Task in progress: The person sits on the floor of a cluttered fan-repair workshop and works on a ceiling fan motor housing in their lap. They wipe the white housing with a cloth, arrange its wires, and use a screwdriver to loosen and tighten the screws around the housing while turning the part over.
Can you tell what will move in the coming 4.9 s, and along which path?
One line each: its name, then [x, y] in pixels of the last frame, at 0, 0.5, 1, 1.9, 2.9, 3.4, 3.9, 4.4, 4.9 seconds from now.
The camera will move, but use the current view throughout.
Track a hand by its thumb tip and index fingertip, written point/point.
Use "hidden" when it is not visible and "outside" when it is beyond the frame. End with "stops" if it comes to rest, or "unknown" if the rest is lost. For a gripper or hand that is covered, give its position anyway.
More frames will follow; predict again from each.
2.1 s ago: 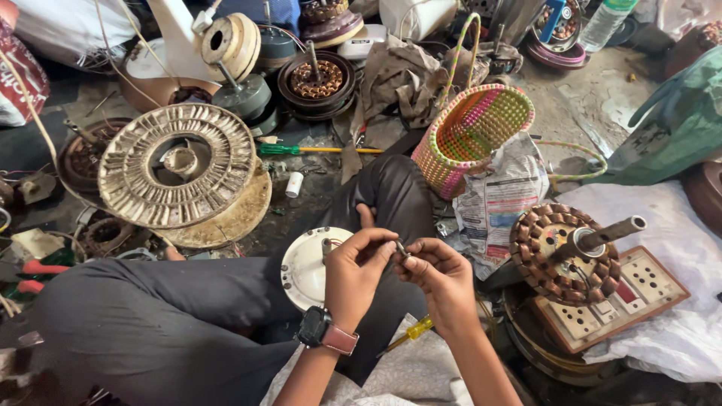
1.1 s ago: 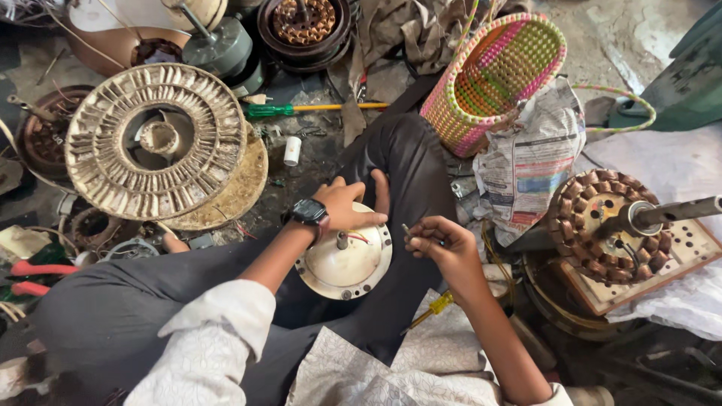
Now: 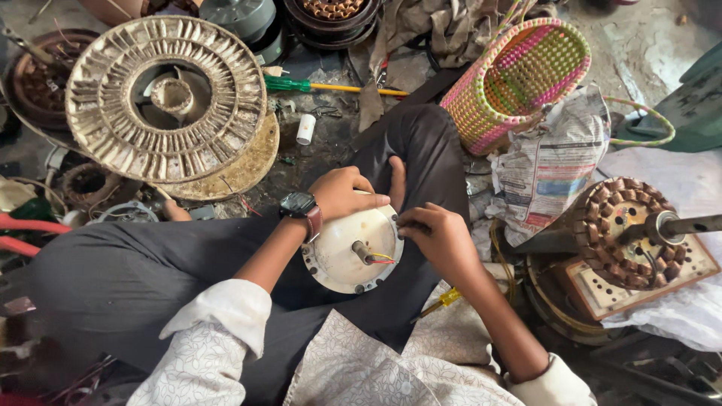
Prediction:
white fan motor housing: [352, 247] [356, 248] [358, 243] [360, 241] [364, 235] stops
small yellow screwdriver: [444, 300] [444, 300] [454, 293] [432, 197] [406, 199] [409, 190] [409, 192] [402, 198] [406, 191]
left hand: [384, 203]/[367, 199] [385, 201]/[371, 196] [377, 192]/[375, 189] [377, 193]/[375, 189] [378, 184]/[373, 184] [363, 208]/[381, 189] [390, 225]/[367, 202] [356, 219]/[355, 195] [388, 230]/[358, 205]
right hand: [403, 234]/[401, 221] [401, 231]/[413, 226] [457, 291]/[453, 271] [438, 208]/[451, 182] [405, 207]/[407, 167] [416, 196]/[405, 168] [409, 200]/[413, 175] [412, 189]/[416, 171] [412, 205]/[405, 174]

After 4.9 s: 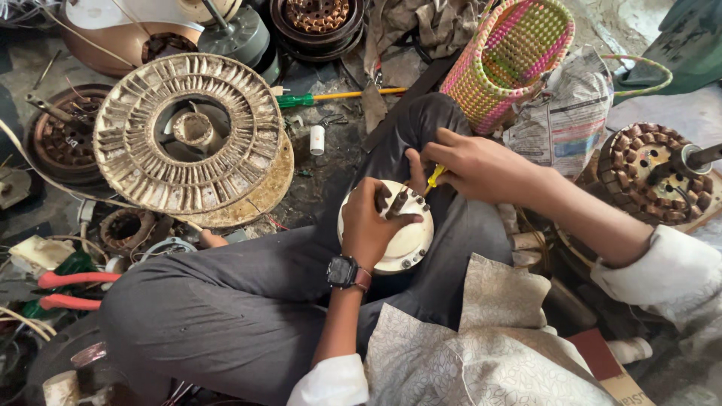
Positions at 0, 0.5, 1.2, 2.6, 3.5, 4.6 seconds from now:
small yellow screwdriver: [435, 176] [444, 134] hidden [364, 105] [364, 105] [392, 79]
small metal screw: hidden hidden hidden [382, 180] [354, 187] [367, 185]
left hand: [417, 219]/[384, 201] [404, 217]/[406, 205] [287, 213]/[286, 216] [359, 200]/[356, 199] [352, 199]/[351, 201] [371, 191]/[362, 183]
right hand: [439, 190]/[428, 161] [417, 115]/[418, 105] [348, 131]/[348, 121] [395, 188]/[391, 180] [364, 188]/[368, 176] [395, 73]/[401, 56]

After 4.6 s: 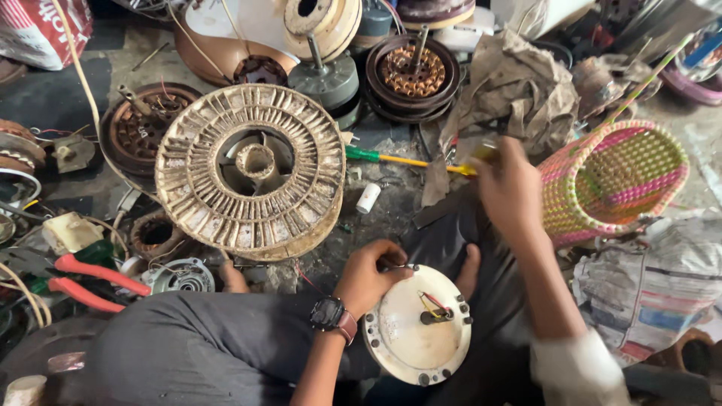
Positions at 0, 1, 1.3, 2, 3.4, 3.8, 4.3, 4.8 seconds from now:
small yellow screwdriver: [469, 167] [446, 247] [436, 253] [422, 255] [418, 249] [463, 193] hidden hidden
left hand: [409, 273]/[402, 261] [397, 265]/[409, 260] [400, 263]/[409, 258] [403, 251]/[416, 251] [404, 251]/[416, 248] [403, 258]/[412, 259] [377, 254]/[383, 254] [375, 247]/[374, 245]
right hand: [474, 161]/[486, 147] [455, 250]/[458, 226] [432, 263]/[426, 235] [423, 252]/[423, 230] [425, 259]/[411, 225] [483, 166]/[481, 144] [417, 175]/[422, 169] [504, 311]/[498, 297]

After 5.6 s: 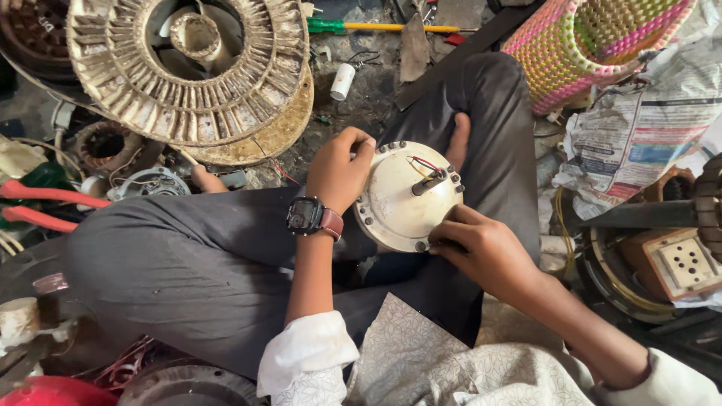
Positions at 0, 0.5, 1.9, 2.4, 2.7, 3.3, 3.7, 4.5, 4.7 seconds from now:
small yellow screwdriver: hidden [523, 252] [490, 230] [486, 234] [472, 239] [478, 226] [471, 232] [460, 235] [455, 228]
left hand: [371, 142]/[367, 144] [405, 221]/[392, 211] [431, 247]/[420, 237] [430, 242]/[421, 235] [434, 244]/[423, 231] [463, 256]/[451, 243] [547, 326]/[537, 311] [392, 225]/[393, 200] [393, 197]/[394, 183]
right hand: [440, 253]/[435, 240] [489, 214]/[492, 202] [488, 239]/[507, 212] [482, 247]/[486, 218] [472, 252]/[460, 227] [484, 234]/[476, 208] [476, 240]/[460, 219] [464, 242]/[433, 218] [456, 240]/[434, 211]

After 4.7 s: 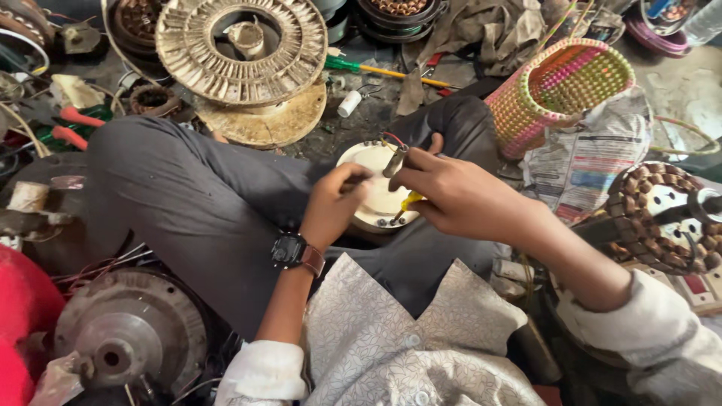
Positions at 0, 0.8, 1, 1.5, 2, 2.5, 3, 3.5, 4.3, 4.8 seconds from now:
white fan motor housing: [379, 187] [377, 187] [376, 187] [374, 186] [381, 194] [382, 196] [381, 187] [378, 197] stops
small yellow screwdriver: [411, 201] [411, 205] [411, 207] [403, 208] [471, 126] [455, 113] [440, 101] [415, 202] hidden hidden
dirty beige cloth: [485, 29] [485, 29] [485, 29] [485, 29] [485, 29] [485, 29] [469, 2] [473, 50] stops
left hand: [369, 185]/[372, 175] [337, 168]/[341, 171] [335, 171]/[340, 174] [333, 171]/[338, 173] [322, 195]/[329, 197] [328, 198]/[330, 196] [337, 190]/[333, 184] [334, 187]/[341, 183] [315, 168]/[324, 168] [332, 183]/[328, 169]
right hand: [411, 213]/[394, 181] [412, 206]/[394, 177] [412, 221]/[402, 190] [413, 217]/[392, 197] [432, 69]/[432, 67] [401, 96]/[404, 92] [397, 68]/[402, 66] [368, 172]/[367, 165] [353, 178]/[349, 170] [341, 164]/[344, 154]

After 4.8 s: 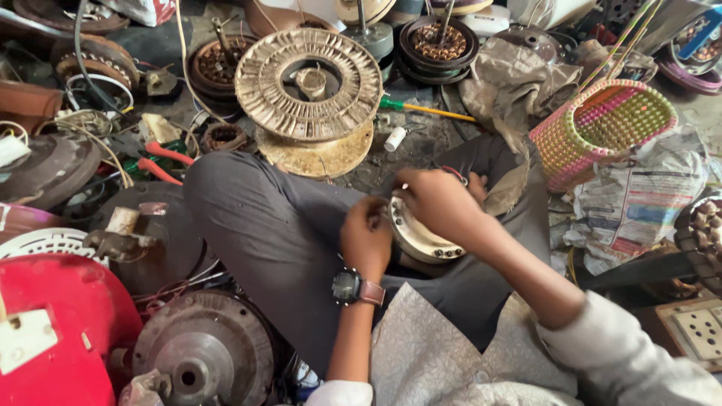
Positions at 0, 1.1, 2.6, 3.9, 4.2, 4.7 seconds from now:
small yellow screwdriver: hidden [430, 169] [434, 178] [415, 191] [415, 178] [415, 178]
left hand: [385, 213]/[380, 200] [384, 219]/[373, 211] [398, 225]/[399, 204] [380, 218]/[388, 197] stops
right hand: [399, 195]/[400, 186] [424, 186]/[426, 164] [438, 192]/[426, 150] [418, 195]/[410, 171] [418, 194]/[402, 171] [416, 184]/[396, 170]

